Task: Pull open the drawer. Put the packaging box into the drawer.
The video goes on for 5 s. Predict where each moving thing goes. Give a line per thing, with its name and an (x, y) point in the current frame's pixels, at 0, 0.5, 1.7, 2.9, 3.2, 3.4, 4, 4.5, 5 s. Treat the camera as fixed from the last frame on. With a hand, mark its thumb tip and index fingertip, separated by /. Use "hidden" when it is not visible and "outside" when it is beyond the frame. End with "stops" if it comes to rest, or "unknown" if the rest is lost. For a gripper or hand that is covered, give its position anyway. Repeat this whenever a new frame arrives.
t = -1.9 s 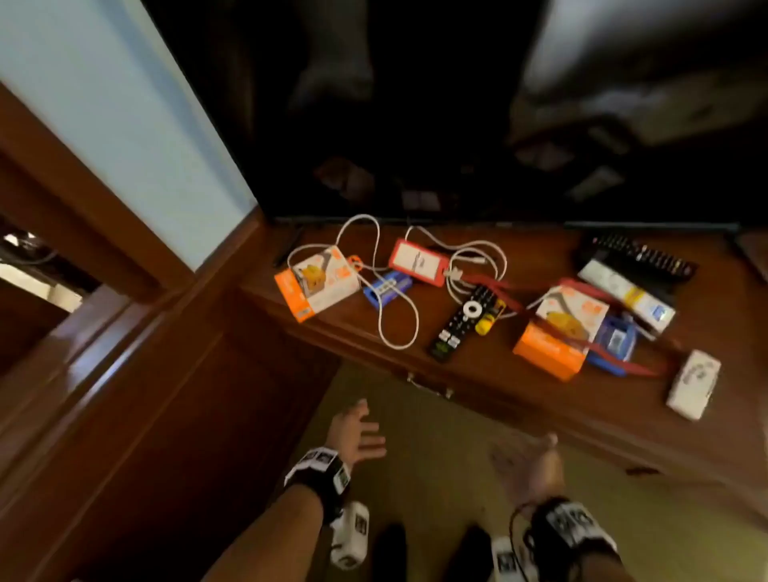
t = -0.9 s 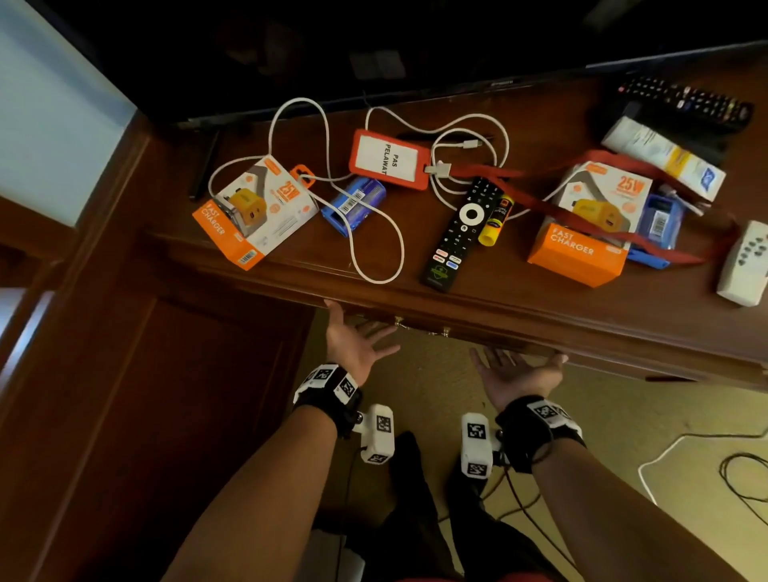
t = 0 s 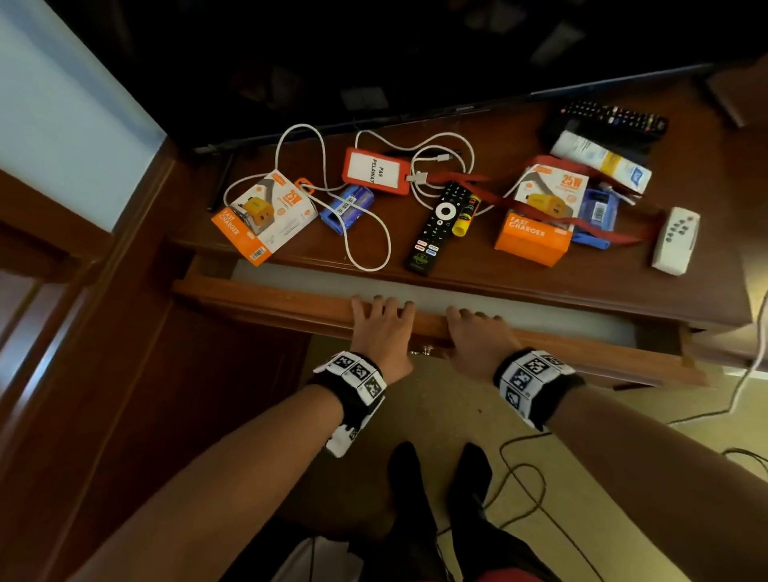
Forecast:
wooden drawer: (432, 318) (428, 348) (407, 353) stops
orange and white charger box: (264, 216) (264, 216) (274, 201) (243, 322) (252, 288) (248, 299) (244, 326) (220, 342) (215, 314)
orange and white charger box: (542, 212) (542, 212) (544, 192) (278, 254) (283, 304) (294, 317) (288, 331) (260, 334) (269, 353)
left hand: (408, 360)/(407, 305) (403, 400)/(407, 375) (284, 243)/(267, 178) (243, 319)/(239, 306) (258, 316)/(247, 279) (259, 333)/(252, 276) (237, 328)/(250, 287) (233, 309)/(236, 291) (327, 170)/(332, 179)
right hand: (441, 349)/(449, 319) (442, 409)/(442, 382) (487, 221)/(558, 183) (268, 218)/(309, 214) (268, 323)/(295, 282) (279, 349)/(310, 291) (286, 354)/(299, 287) (254, 345)/(277, 289) (415, 180)/(412, 190)

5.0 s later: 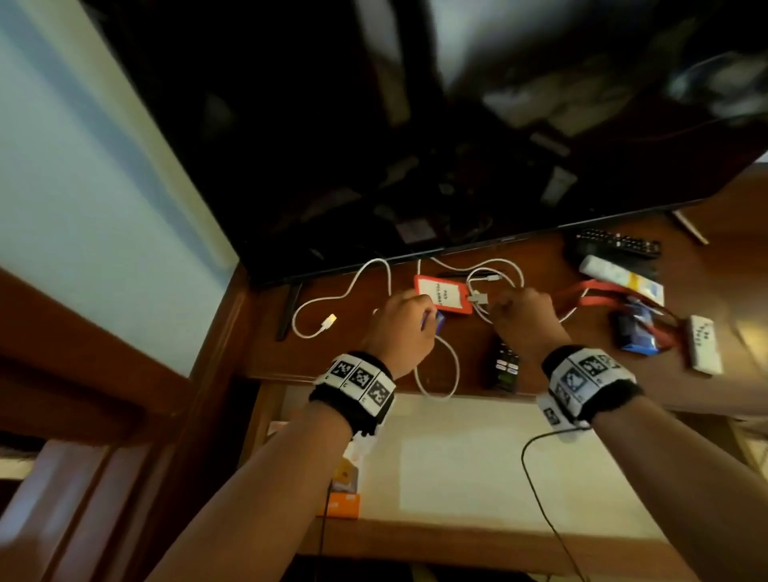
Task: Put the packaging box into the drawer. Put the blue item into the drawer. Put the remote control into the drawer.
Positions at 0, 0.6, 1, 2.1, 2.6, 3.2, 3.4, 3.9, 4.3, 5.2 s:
blue soap pack: (432, 320) (436, 317) (449, 297) (378, 468) (377, 498) stops
blue pack with barcode: (636, 329) (632, 340) (621, 311) (418, 478) (405, 495) stops
black remote with white ring: (506, 362) (506, 362) (506, 362) (506, 362) (506, 362) (506, 362) (506, 362) (518, 327) (506, 323) (433, 453)
black rectangular remote: (618, 242) (618, 242) (618, 242) (618, 242) (618, 242) (618, 242) (618, 242) (608, 240) (594, 240) (504, 435)
left hand: (429, 311)/(429, 316) (447, 333)/(429, 317) (465, 297)/(453, 282) (388, 462)/(392, 439) (376, 461)/(376, 459) (470, 382)/(476, 377) (518, 344)/(518, 341) (529, 350)/(507, 316) (535, 341)/(507, 317) (455, 466)/(426, 403)
right hand: (501, 313)/(495, 320) (626, 311)/(663, 306) (611, 310)/(622, 316) (418, 470)/(426, 465) (408, 480)/(415, 471) (498, 426)/(489, 429) (597, 351)/(592, 354) (653, 248)/(647, 254) (622, 248)/(625, 229) (511, 448)/(516, 440)

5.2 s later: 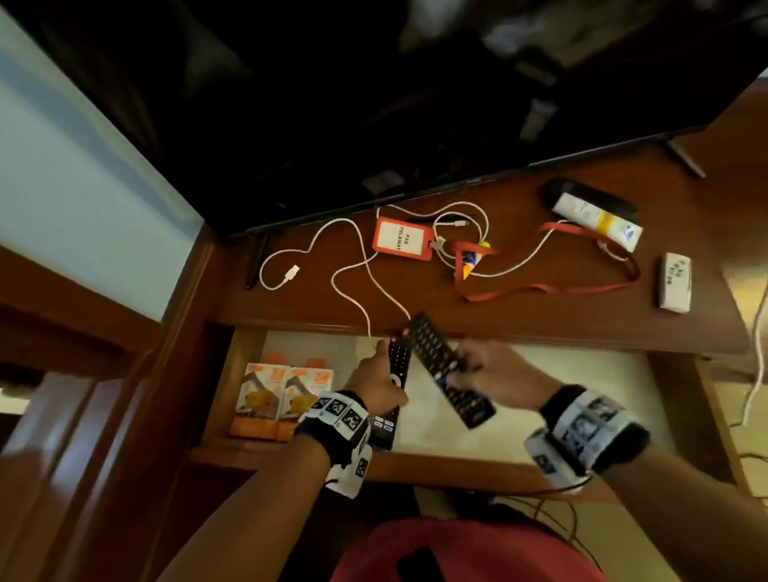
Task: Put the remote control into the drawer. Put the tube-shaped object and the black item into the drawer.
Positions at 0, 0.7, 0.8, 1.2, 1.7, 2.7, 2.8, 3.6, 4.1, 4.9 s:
black remote with white ring: (391, 390) (402, 400) (406, 402) (397, 407) (417, 402) stops
black rectangular remote: (450, 371) (435, 402) (428, 402) (415, 399) (469, 391) stops
white tube with yellow band: (598, 221) (598, 221) (598, 221) (598, 221) (598, 221) (621, 217) (623, 219) (586, 202) (462, 404) (458, 411)
black rounded remote: (590, 197) (590, 197) (590, 197) (590, 197) (590, 197) (597, 188) (595, 190) (649, 196) (505, 402) (474, 407)
left hand: (406, 400)/(386, 344) (414, 386)/(400, 377) (421, 382)/(402, 351) (402, 382)/(397, 348) (423, 375)/(410, 389) (582, 232)/(595, 200) (585, 240)/(594, 202) (542, 246)/(533, 227) (463, 402)/(461, 407) (442, 399)/(439, 364)
right hand: (449, 380)/(456, 374) (443, 414)/(449, 415) (438, 419)/(444, 419) (428, 421)/(434, 416) (470, 368)/(470, 377) (606, 207)/(604, 201) (605, 210)/(603, 204) (618, 216)/(622, 217) (493, 398)/(500, 415) (472, 419)/(491, 400)

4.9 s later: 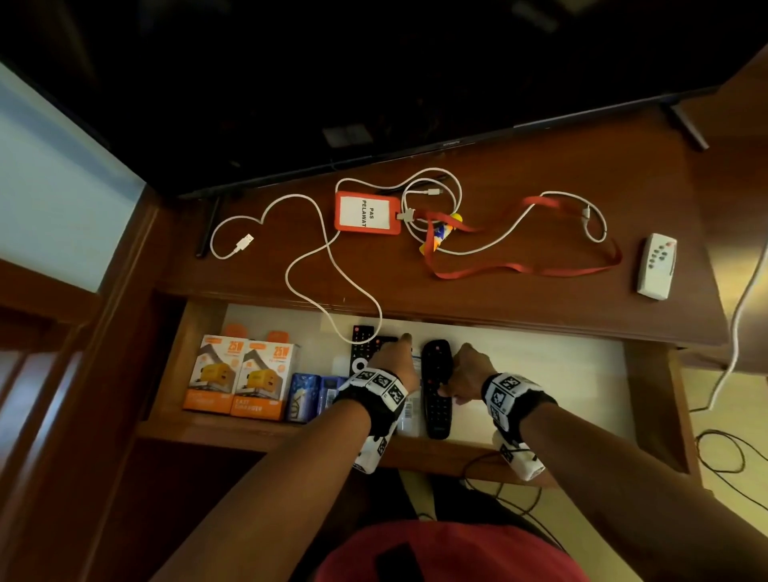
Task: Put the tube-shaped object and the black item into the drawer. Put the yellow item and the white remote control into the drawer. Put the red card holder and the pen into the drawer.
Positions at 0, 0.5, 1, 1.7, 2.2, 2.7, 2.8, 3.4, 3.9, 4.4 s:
black rounded remote: (437, 388) (452, 418) stops
yellow glue stick: (440, 234) (440, 234) (452, 224) (477, 204) (470, 395) (454, 427) (453, 426) (453, 411) stops
small white remote: (656, 266) (656, 266) (633, 264) (589, 260) (493, 410) (475, 416) (472, 414) (469, 407) stops
left hand: (405, 379)/(405, 342) (450, 289)/(452, 300) (454, 235)/(452, 220) (472, 204)/(492, 183) (477, 392)/(476, 375) (467, 396)/(458, 385) (457, 382)/(455, 376) (424, 297)/(434, 306) (378, 233)/(385, 184) (380, 223)/(382, 198)
right hand: (434, 399)/(457, 379) (477, 328)/(480, 345) (631, 244)/(678, 225) (581, 264)/(590, 233) (488, 404)/(497, 391) (473, 404)/(479, 382) (473, 405)/(477, 380) (497, 337)/(484, 343) (463, 170)/(459, 171) (457, 169)/(448, 177)

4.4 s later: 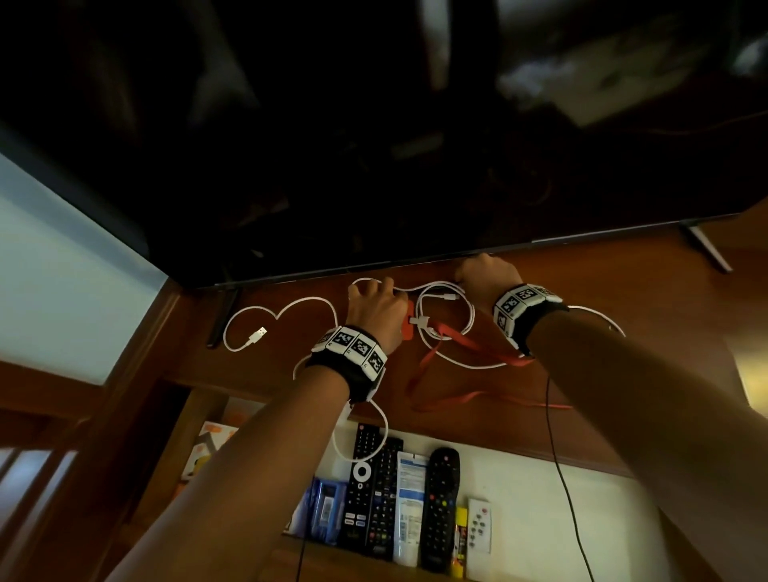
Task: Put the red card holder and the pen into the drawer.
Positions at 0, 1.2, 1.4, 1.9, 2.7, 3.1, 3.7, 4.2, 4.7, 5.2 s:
red card holder with lanyard: (394, 317) (446, 485) (456, 490) (463, 492) (405, 345) (465, 377) (483, 460) (473, 442) (496, 376) (523, 409)
thin black pen: hidden (531, 502) (501, 514) (494, 531) (494, 521) stops
left hand: (393, 327)/(397, 301) (446, 462)/(440, 457) (456, 471)/(453, 462) (474, 477)/(463, 481) (393, 335)/(390, 321) (445, 390)/(458, 361) (471, 424)/(483, 410) (468, 393)/(480, 388) (472, 358)/(482, 340) (449, 407)/(485, 400)
right hand: (474, 280)/(464, 285) (561, 547)/(574, 556) (528, 566)/(540, 559) (511, 557)/(528, 566) (503, 393)/(513, 421) (508, 347)/(489, 359) (534, 403)/(527, 403) (505, 442)/(496, 444) (521, 397)/(504, 428) (590, 443)/(531, 385)

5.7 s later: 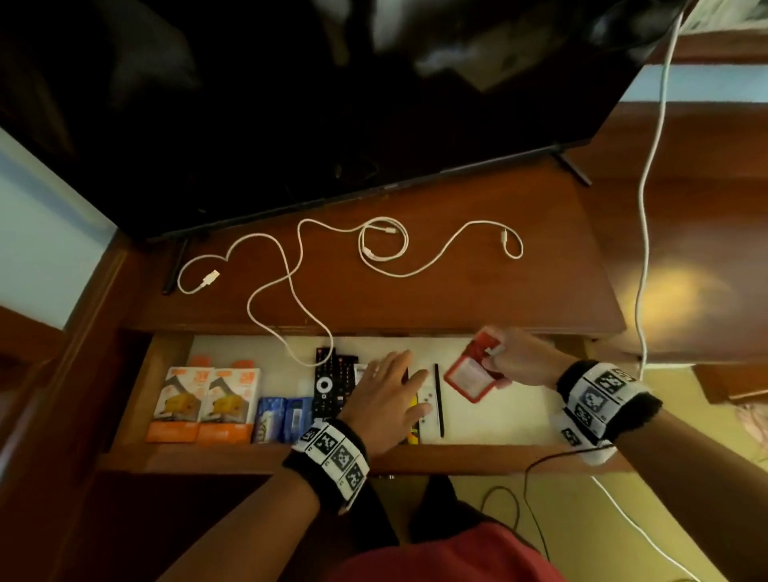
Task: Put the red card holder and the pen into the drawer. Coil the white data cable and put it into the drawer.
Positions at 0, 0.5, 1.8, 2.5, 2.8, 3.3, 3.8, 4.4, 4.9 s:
red card holder with lanyard: (478, 365) (468, 414) stops
white USB data cable: (289, 275) (289, 275) (289, 275) (287, 257) (288, 242) (265, 218) (327, 176) (376, 279) (374, 248)
looped white charging cable: (420, 270) (420, 270) (420, 270) (393, 265) (395, 260) (422, 270) stops
left hand: (427, 403)/(424, 369) (419, 425)/(399, 396) (364, 289)/(370, 290) (351, 221)/(361, 235) (357, 220)/(360, 230) (371, 245)/(392, 224) (369, 191)/(373, 217) (393, 219)/(426, 290) (394, 133)/(428, 144)
right hand: (486, 363)/(476, 353) (467, 391)/(466, 398) (412, 260)/(400, 259) (399, 241)/(393, 243) (417, 228)/(407, 227) (390, 170)/(384, 170) (390, 207)/(376, 180) (397, 230)/(369, 206) (379, 247)/(381, 267)

